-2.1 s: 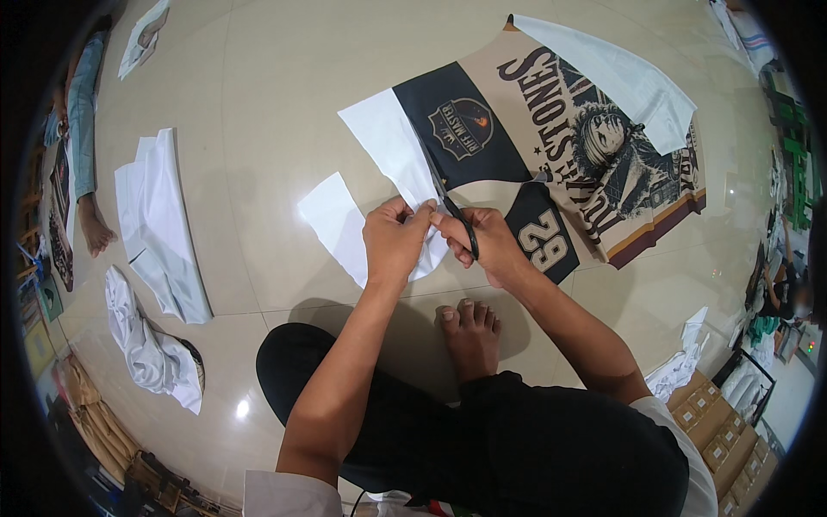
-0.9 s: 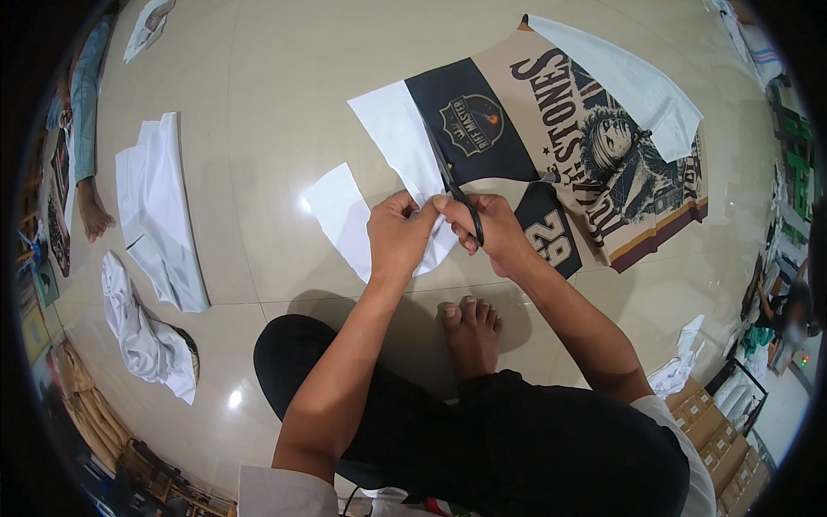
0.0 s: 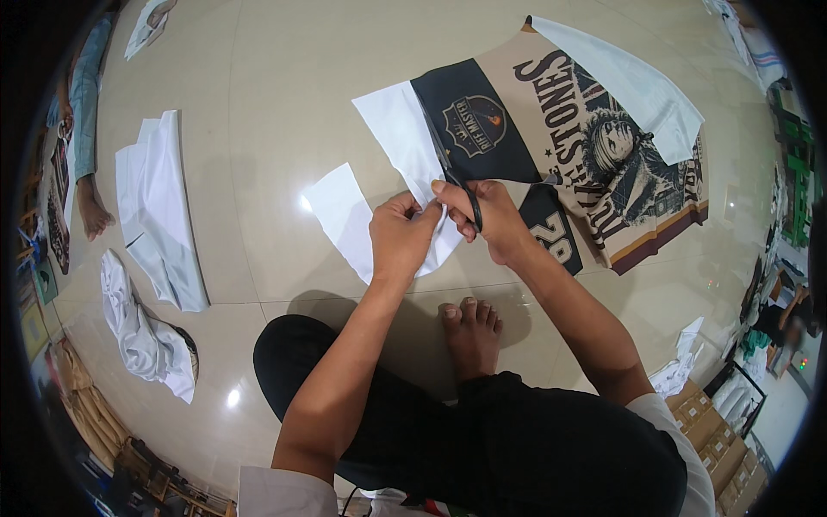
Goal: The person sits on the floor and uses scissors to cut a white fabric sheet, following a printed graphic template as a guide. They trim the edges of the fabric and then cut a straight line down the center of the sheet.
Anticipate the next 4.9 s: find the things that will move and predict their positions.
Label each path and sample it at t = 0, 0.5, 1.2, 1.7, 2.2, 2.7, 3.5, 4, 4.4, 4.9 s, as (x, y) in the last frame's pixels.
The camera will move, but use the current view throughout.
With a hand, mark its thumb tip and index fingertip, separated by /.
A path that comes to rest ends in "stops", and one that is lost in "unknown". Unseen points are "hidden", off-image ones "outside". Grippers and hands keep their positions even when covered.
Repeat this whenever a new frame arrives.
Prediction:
black-handled scissors: (452, 176) (451, 174) (450, 164) (449, 162) (446, 155) (446, 155) (444, 150) stops
right hand: (435, 187)/(450, 207) (434, 186)/(449, 207) (432, 176)/(448, 200) (433, 178)/(448, 200) (430, 171)/(449, 192) (431, 174)/(450, 193) (430, 167)/(448, 184) stops

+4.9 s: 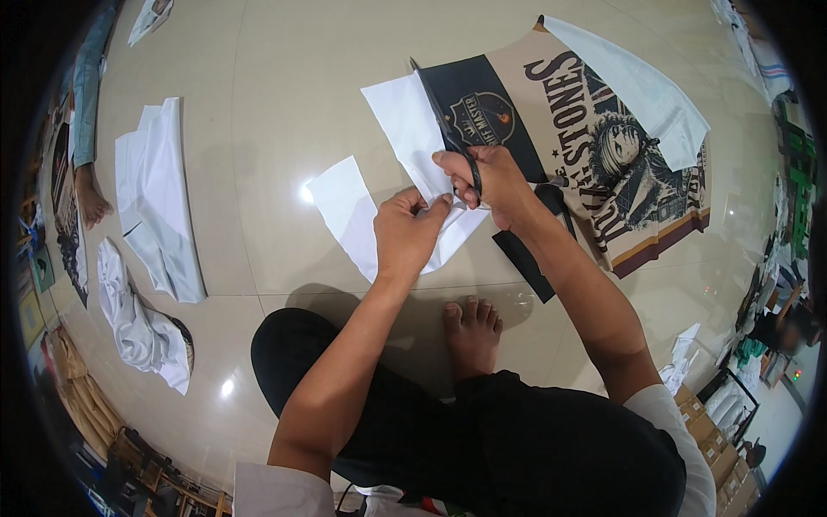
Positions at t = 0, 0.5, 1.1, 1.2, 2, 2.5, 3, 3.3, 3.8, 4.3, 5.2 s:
black-handled scissors: (450, 142) (465, 135) (536, 334) (537, 335) (529, 359) hidden hidden hidden hidden hidden (600, 321)
Rolling Stones printed jersey panel: (591, 149) (591, 149) (591, 149) (591, 149) (591, 149) (598, 133) (543, 142) (518, 127) (512, 136) hidden (581, 1)
white fabric offcut: (421, 174) (408, 164) (351, 192) (350, 191) (496, 256) (678, 384) hidden hidden hidden hidden hidden
left hand: (445, 198)/(440, 207) (406, 175)/(398, 183) (358, 203)/(339, 174) (355, 204)/(337, 176) (490, 257)/(489, 241) (508, 235)/(518, 210) (397, 209)/(397, 202) (335, 192)/(333, 181) (279, 153)/(288, 140) unknown
right hand: (437, 158)/(454, 177) (443, 162)/(458, 183) (508, 334)/(514, 327) (508, 336)/(515, 328) (504, 331)/(514, 318) (667, 373)/(663, 372) (592, 237)/(617, 251) (611, 212)/(624, 215) (652, 237)/(652, 241) unknown

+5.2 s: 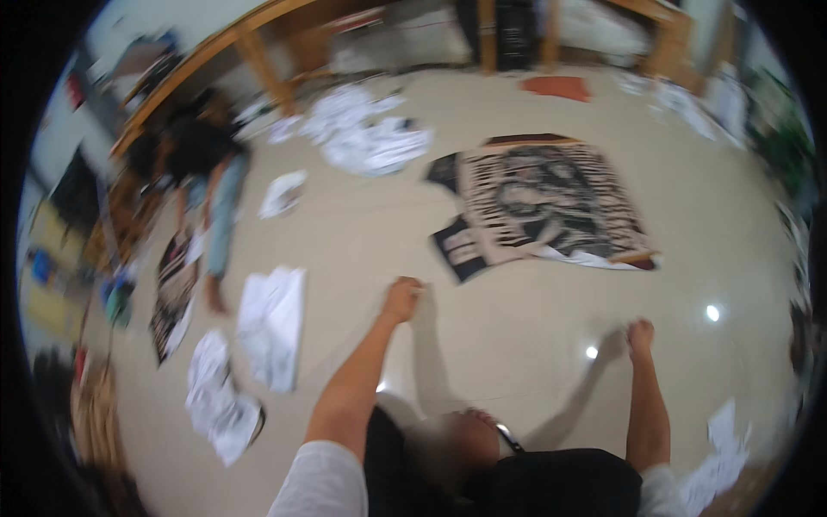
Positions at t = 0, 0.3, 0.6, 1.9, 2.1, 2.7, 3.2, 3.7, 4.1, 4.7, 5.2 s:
white fabric sheet with black sleeve print: (271, 327) (271, 327) (237, 341) (500, 369) (505, 370) (514, 382) (527, 390) (457, 321) (393, 266) (443, 315) (446, 311)
left hand: (416, 298)/(419, 289) (318, 354)/(302, 342) (314, 361)/(308, 358) (442, 352)/(446, 355) (454, 357)/(459, 361) (440, 352)/(443, 350) (482, 348)/(496, 300) (493, 247)/(459, 232) (270, 184)/(258, 177) (280, 267)/(278, 262) (287, 219)/(282, 212)
right hand: (636, 324)/(635, 323) (546, 411)/(551, 405) (469, 418)/(477, 413) (558, 350)/(565, 350) (556, 352)/(563, 351) (565, 341)/(568, 349) (522, 321)/(509, 327) (505, 334)/(511, 305) (542, 278)/(548, 266) (579, 244)/(580, 240) (586, 179)/(586, 177)

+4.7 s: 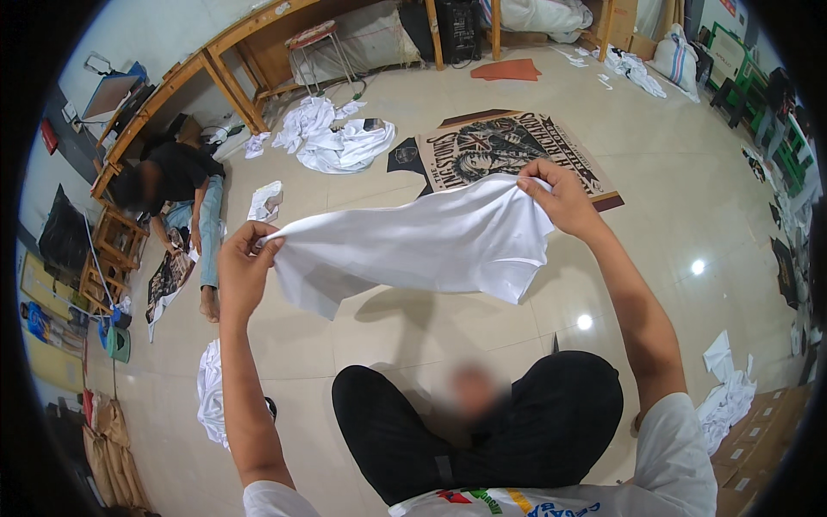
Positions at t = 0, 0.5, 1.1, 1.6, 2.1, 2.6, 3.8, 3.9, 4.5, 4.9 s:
white fabric sheet with black sleeve print: (413, 246) (419, 254) (427, 206) (451, 319) (442, 290) (474, 251) (354, 197) (386, 247) (393, 301) (389, 299)
left hand: (278, 240)/(276, 236) (279, 203)/(274, 198) (222, 302)/(223, 293) (295, 362)/(294, 361) (319, 288)/(320, 280) (474, 137)/(486, 118) (119, 309)/(110, 303) (172, 370)/(164, 369) (355, 407)/(349, 402) (319, 357)/(314, 353)
right hand: (521, 183)/(523, 182) (521, 134)/(523, 133) (611, 169)/(604, 178) (586, 299)/(586, 307) (551, 242)/(562, 222) (479, 166)/(492, 117) (578, 138)/(570, 113) (565, 185)/(566, 173) (531, 310)/(531, 307) (503, 255)/(499, 253)

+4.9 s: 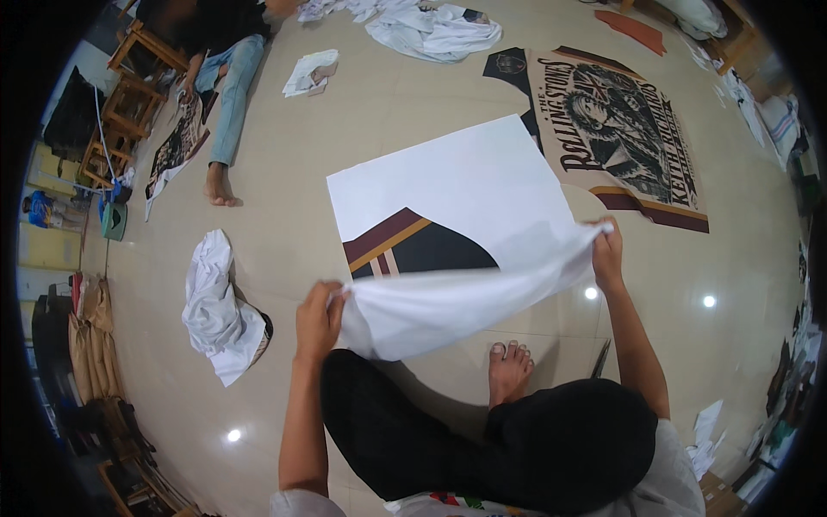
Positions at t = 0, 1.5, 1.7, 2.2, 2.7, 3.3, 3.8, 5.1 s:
left hand: (344, 293)/(338, 288) (351, 185)/(345, 187) (353, 182)/(345, 184) (354, 180)/(346, 180) (348, 221)/(327, 210) (367, 287)/(342, 282) (372, 307)/(349, 300) (370, 299)/(349, 297)
right hand: (595, 231)/(592, 227) (548, 149)/(554, 141) (551, 148)/(557, 140) (550, 149)/(557, 140) (548, 184)/(569, 166) (564, 214)/(578, 194) (570, 214)/(581, 198) (573, 216)/(583, 202)

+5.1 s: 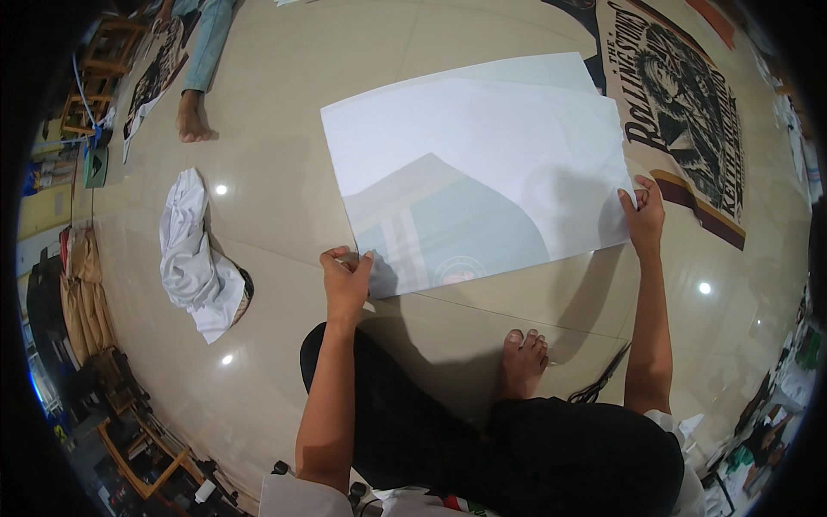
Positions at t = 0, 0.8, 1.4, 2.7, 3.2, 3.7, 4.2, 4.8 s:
white fabric sheet with black sleeve print: (474, 177) (473, 176) (476, 176) (478, 173) (482, 170) (481, 168) (488, 171) (491, 171)
left hand: (369, 255)/(343, 250) (352, 226)/(332, 224) (352, 228)/(335, 222) (381, 226)/(350, 202) (447, 217)/(415, 179) (419, 213)/(385, 181) (457, 229)/(425, 197) (458, 226)/(424, 193)
right hand: (621, 192)/(635, 178) (619, 184)/(635, 173) (619, 182)/(634, 173) (620, 187)/(633, 178) (491, 202)/(503, 162) (482, 210)/(500, 167) (492, 225)/(515, 184) unknown

